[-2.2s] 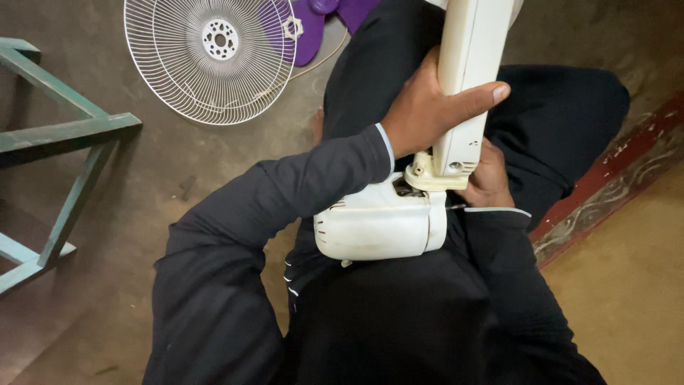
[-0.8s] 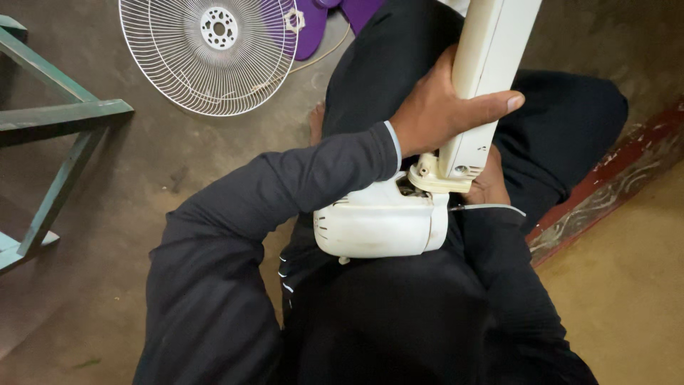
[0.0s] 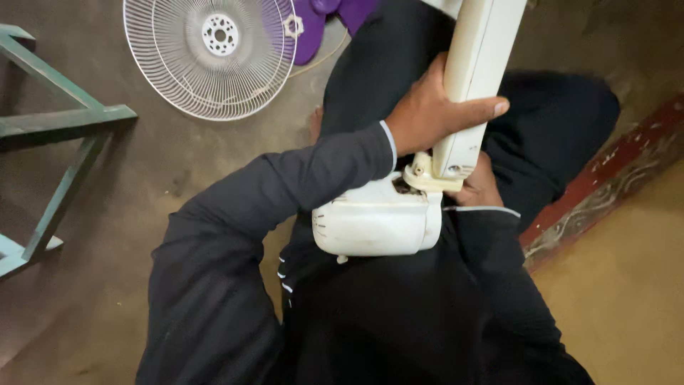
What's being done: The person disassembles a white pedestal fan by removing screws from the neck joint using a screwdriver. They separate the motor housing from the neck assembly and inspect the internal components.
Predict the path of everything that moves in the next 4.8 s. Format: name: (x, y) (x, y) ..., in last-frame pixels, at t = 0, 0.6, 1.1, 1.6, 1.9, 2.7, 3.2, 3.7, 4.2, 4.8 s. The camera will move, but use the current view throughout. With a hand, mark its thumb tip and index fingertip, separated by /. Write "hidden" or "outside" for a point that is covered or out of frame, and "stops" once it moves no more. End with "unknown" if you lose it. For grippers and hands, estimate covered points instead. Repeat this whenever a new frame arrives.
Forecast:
left hand: (499, 113)/(471, 63) (496, 110)/(471, 60) (495, 109)/(469, 58) (494, 106)/(470, 58) (490, 103)/(468, 58) stops

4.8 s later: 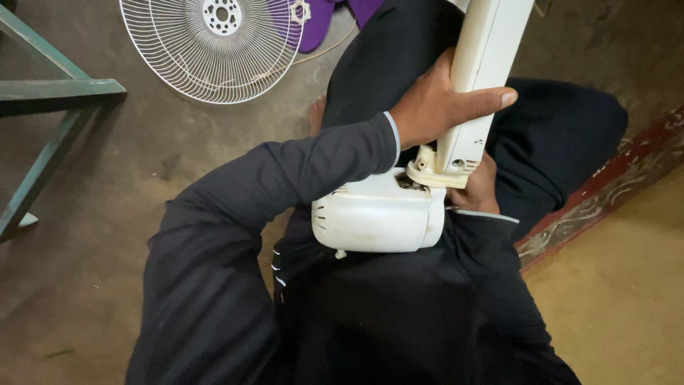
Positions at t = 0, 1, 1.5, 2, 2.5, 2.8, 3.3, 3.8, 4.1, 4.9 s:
right hand: (462, 145)/(453, 134) (464, 151)/(453, 138) (464, 153)/(455, 141) (464, 149)/(453, 136) (465, 151)/(466, 133) (459, 149)/(460, 134) (460, 152)/(451, 138) (460, 156)/(448, 138) (464, 159)/(449, 144) (458, 155)/(447, 138)

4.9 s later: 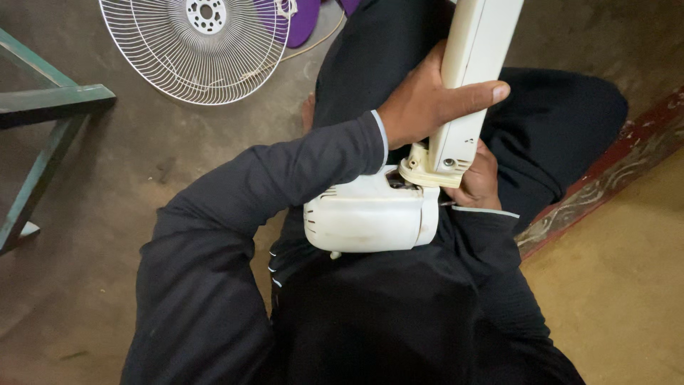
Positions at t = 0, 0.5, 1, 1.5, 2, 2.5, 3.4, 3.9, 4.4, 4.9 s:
white fan neck and motor housing: (454, 136) (456, 140) (453, 136) (453, 139) (439, 121) (450, 126) (463, 118) (462, 120) (471, 123) (475, 124)
yellow screwdriver with green handle: hidden hidden hidden hidden hidden hidden (590, 123) (571, 127) (561, 131) (560, 138)
left hand: (497, 97)/(483, 47) (501, 105)/(487, 44) (497, 100)/(490, 45) (495, 103)/(487, 50) (465, 72)/(465, 48) (482, 82)/(471, 48) (480, 101)/(494, 63) (469, 107)/(499, 53) (472, 113)/(506, 79) (477, 116)/(513, 80)
right hand: (457, 143)/(445, 126) (458, 146)/(451, 131) (463, 143)/(454, 127) (472, 135)/(452, 128) (588, 169)/(581, 171) (551, 131)/(547, 133) (615, 127)/(606, 116) (578, 131)/(575, 122) (567, 135)/(564, 126) (561, 138)/(573, 130)

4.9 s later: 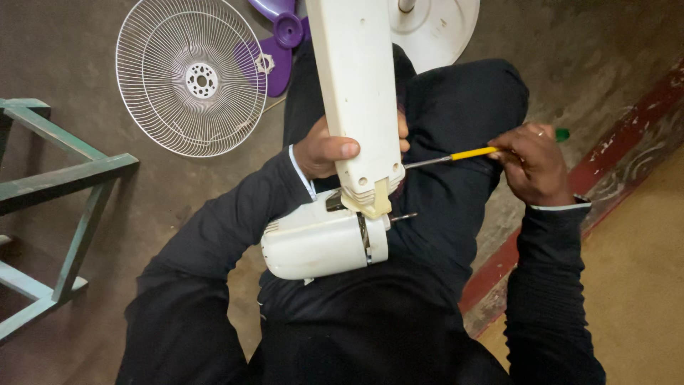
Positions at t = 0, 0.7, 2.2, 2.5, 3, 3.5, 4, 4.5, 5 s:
white fan neck and motor housing: (367, 154) (390, 165) (406, 153) (407, 157) (408, 161) stops
yellow screwdriver with green handle: (488, 150) (502, 174) (512, 167) (519, 168) (522, 164) (522, 159) (513, 177) (541, 162) (532, 171)
left hand: (353, 149)/(397, 113) (385, 153)/(427, 115) (380, 200)/(414, 126) (379, 203)/(414, 132) (378, 206)/(413, 131) (376, 203)/(415, 129) (381, 204)/(416, 133) (374, 206)/(417, 148) (374, 203)/(417, 149)
right hand: (492, 149)/(495, 141) (499, 184)/(513, 168) (513, 167)/(517, 165) (508, 172)/(527, 162) (514, 163)/(523, 160) (515, 159)/(524, 154) (505, 184)/(513, 174) (515, 159)/(518, 157) (507, 178)/(517, 164)

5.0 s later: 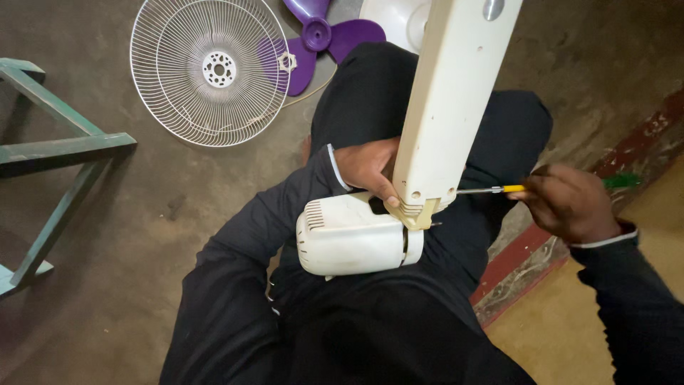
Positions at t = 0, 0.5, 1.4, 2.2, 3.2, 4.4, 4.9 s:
yellow screwdriver with green handle: (541, 187) (528, 188) (514, 201) (532, 192) (539, 191) (489, 193) (492, 195)
left hand: (392, 205)/(435, 155) (391, 208)/(433, 162) (394, 204)/(438, 154) (397, 206)/(439, 157) (390, 206)/(438, 163) (387, 210)/(445, 182) (388, 209)/(450, 181)
right hand: (516, 191)/(527, 179) (509, 204)/(508, 186) (488, 207)/(497, 194) (498, 192)/(508, 183) (498, 193)/(500, 185) (476, 185)/(481, 184) (478, 190)/(500, 160)

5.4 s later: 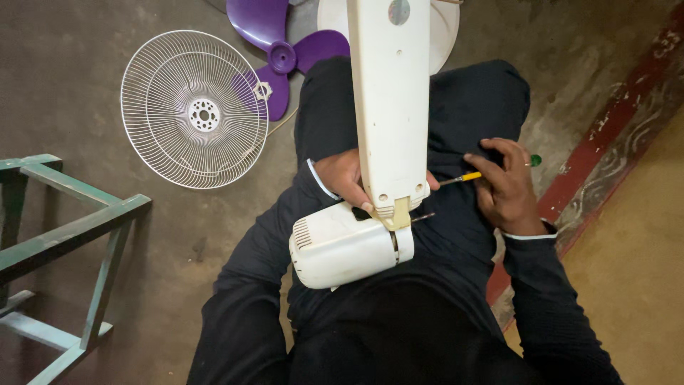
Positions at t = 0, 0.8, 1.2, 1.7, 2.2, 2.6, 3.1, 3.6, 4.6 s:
white fan neck and motor housing: (394, 167) (383, 168) (385, 171) (386, 173) (386, 174) (385, 170) (385, 173) (390, 171) (385, 178)
yellow screwdriver with green handle: (479, 174) (525, 175) (526, 183) (523, 164) (519, 174) (526, 168) (524, 173) (532, 160) (539, 171)
left hand: (365, 214)/(422, 169) (360, 215)/(415, 133) (361, 217)/(420, 134) (362, 219)/(420, 136) (364, 218)/(422, 145) (363, 216)/(418, 132) (360, 212)/(419, 138) (364, 214)/(420, 173) (355, 217)/(418, 144)
right hand: (475, 180)/(472, 160) (569, 167)/(582, 163) (568, 189)/(569, 179) (570, 156)/(586, 142) (564, 183)/(574, 151) (578, 159)/(588, 144) (576, 161)/(573, 155) (576, 150)/(579, 145) (589, 150)/(578, 155)

